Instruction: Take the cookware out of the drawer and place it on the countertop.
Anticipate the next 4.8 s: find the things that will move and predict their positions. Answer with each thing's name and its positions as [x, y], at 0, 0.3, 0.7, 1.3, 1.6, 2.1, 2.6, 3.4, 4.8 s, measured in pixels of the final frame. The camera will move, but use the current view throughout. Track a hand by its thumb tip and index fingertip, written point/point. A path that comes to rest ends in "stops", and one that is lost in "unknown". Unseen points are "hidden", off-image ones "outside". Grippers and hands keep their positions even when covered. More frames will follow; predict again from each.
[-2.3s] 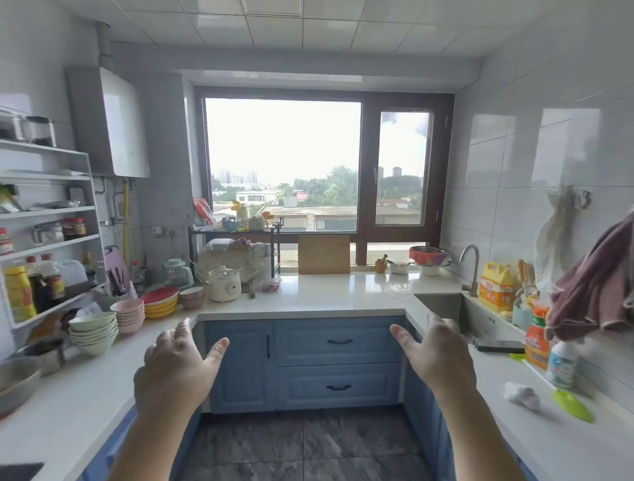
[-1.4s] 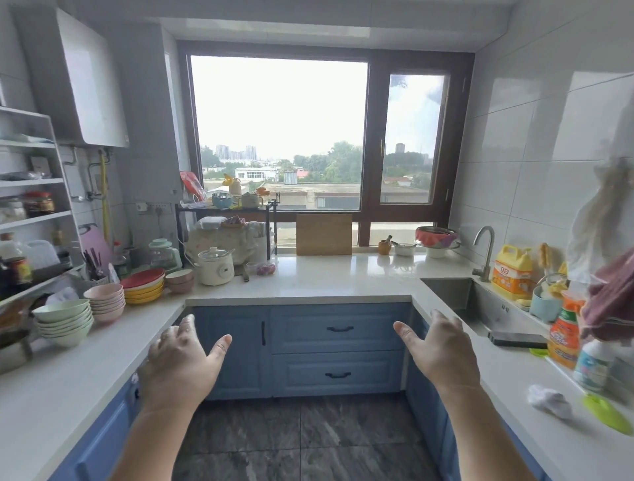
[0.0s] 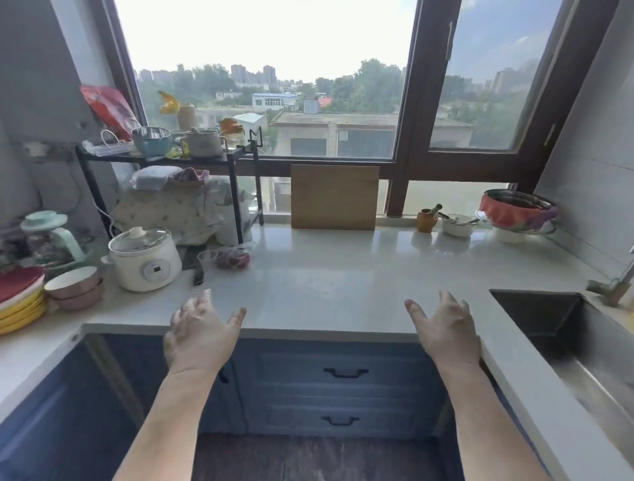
blue drawer with wire rack: [345, 369] [345, 369] [345, 369] [343, 371] [346, 374] [354, 385] [356, 412] [359, 436] [370, 424]
stainless steel pot: hidden hidden hidden hidden hidden [387, 362] [387, 362] [387, 362] [406, 404]
left hand: [239, 302]/[201, 286] [256, 299]/[225, 290] [263, 315]/[239, 309] [261, 354]/[238, 347] [269, 363]/[245, 356] [285, 377]/[259, 364] [290, 410]/[252, 413] [299, 445]/[260, 462] [362, 420]/[370, 373]
right hand: [410, 300]/[440, 299] [386, 309]/[411, 306] [368, 338]/[389, 339] [336, 373]/[346, 372] [335, 377]/[346, 379] [337, 412]/[343, 402] [410, 410]/[446, 400] [420, 447]/[461, 436] [436, 465]/[451, 412]

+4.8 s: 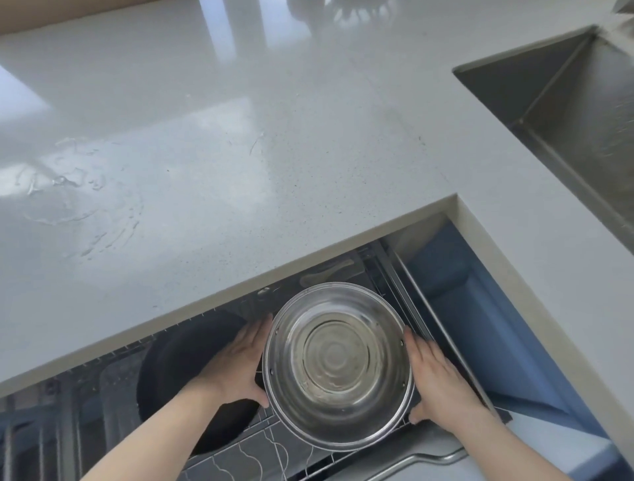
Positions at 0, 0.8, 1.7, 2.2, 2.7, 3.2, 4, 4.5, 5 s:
stainless steel pot: [338, 365] [329, 370] [374, 246] [342, 155] [330, 117] [318, 95] stops
black frying pan: [188, 372] [188, 372] [188, 372] [188, 372] [188, 372] [188, 372] [203, 383] [196, 389] [224, 427]
left hand: [275, 399]/[270, 311] [250, 450]/[240, 320] [243, 398]/[204, 175] [240, 202]/[228, 97] [228, 146]/[178, 64] [186, 469]/[127, 363] [196, 458]/[139, 400] [175, 465]/[140, 392] outside/[149, 406]
right hand: [399, 416]/[408, 323] [415, 431]/[406, 297] [582, 320]/[520, 105] [456, 162]/[414, 50] [421, 129]/[416, 29] [342, 427]/[289, 297] [264, 398]/[240, 323] [258, 408]/[231, 330] [293, 475]/[268, 356]

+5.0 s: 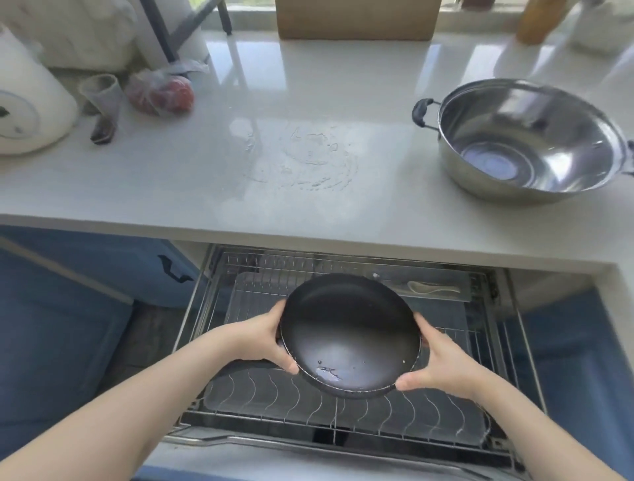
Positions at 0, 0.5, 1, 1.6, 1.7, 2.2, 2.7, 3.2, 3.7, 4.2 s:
blue drawer with wire rack: [342, 402] [342, 402] [342, 402] [342, 402] [342, 402] [342, 402] [342, 402] [342, 402] [342, 367] [348, 343]
black frying pan: [350, 335] [456, 384] [331, 193] [312, 143] stops
left hand: [296, 373]/[299, 299] [363, 440]/[370, 306] [260, 240]/[268, 137] [256, 169]/[269, 106] [257, 169]/[269, 107] [262, 182]/[245, 109] [294, 349]/[240, 265] outside/[120, 477] [220, 480]/[119, 474] [237, 394]/[149, 388]
right hand: [392, 390]/[396, 308] outside/[568, 352] [375, 257]/[428, 157] [339, 171]/[374, 107] [339, 172]/[373, 110] [359, 205]/[410, 150] [451, 383]/[541, 318] outside outside [458, 426]/[562, 439]

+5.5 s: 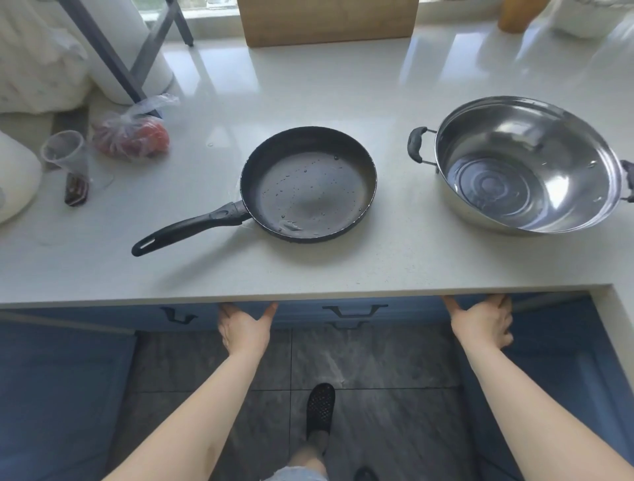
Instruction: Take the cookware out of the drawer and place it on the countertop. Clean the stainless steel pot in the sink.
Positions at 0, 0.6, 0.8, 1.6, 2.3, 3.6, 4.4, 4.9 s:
blue drawer with wire rack: [352, 310] [392, 310] [392, 310] hidden hidden hidden hidden hidden
stainless steel pot: [525, 167] [525, 167] [525, 167] [523, 168] [613, 138] outside outside outside
left hand: [273, 300]/[221, 303] [428, 332]/[386, 274] [474, 250]/[432, 189] [454, 195]/[450, 112] [523, 152]/[550, 68] outside outside outside
right hand: [443, 294]/[504, 290] [544, 311]/[620, 330] [599, 295]/outside [612, 220]/outside outside outside outside outside

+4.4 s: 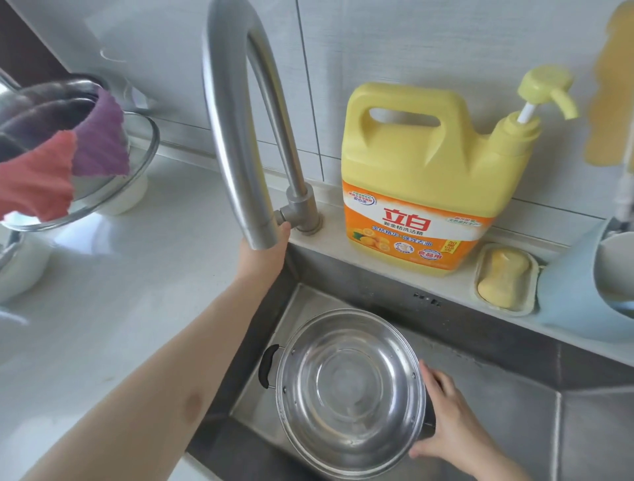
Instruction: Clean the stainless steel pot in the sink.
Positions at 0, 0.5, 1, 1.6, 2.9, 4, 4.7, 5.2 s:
stainless steel pot: [350, 393] [350, 393] [350, 392] [345, 400] [354, 452] outside [307, 447] [279, 399]
left hand: [282, 223]/[278, 228] [272, 235]/[274, 237] [274, 414]/[281, 333] [282, 421]/[285, 323] outside/[264, 324] [317, 409]/[242, 359] [153, 453]/[240, 320] [195, 436]/[156, 280]
right hand: [404, 456]/[428, 356] [403, 454]/[426, 356] [404, 456]/[425, 356] [409, 468]/[421, 359] outside/[458, 302] outside outside/[426, 351] [427, 467]/[426, 286]

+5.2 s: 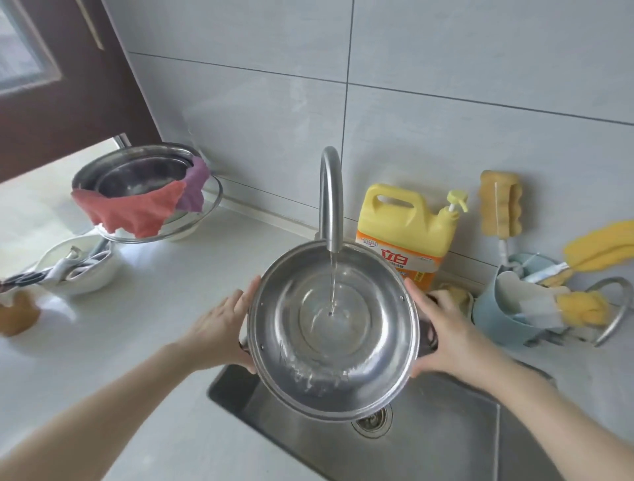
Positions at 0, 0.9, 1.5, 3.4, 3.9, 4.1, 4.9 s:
stainless steel pot: [333, 330] [376, 345] [452, 315] [340, 378] [366, 333] [400, 334] [322, 317]
left hand: [265, 372]/[255, 271] [305, 385]/[294, 285] [348, 328]/[333, 279] [246, 373]/[294, 312] [295, 366]/[287, 274] [321, 341]/[308, 290] [263, 347]/[236, 301]
right hand: [406, 378]/[407, 277] [443, 409]/[462, 323] [541, 363]/[607, 300] [431, 433]/[403, 339] [436, 401]/[446, 312] [471, 396]/[503, 317] [401, 367]/[397, 280]

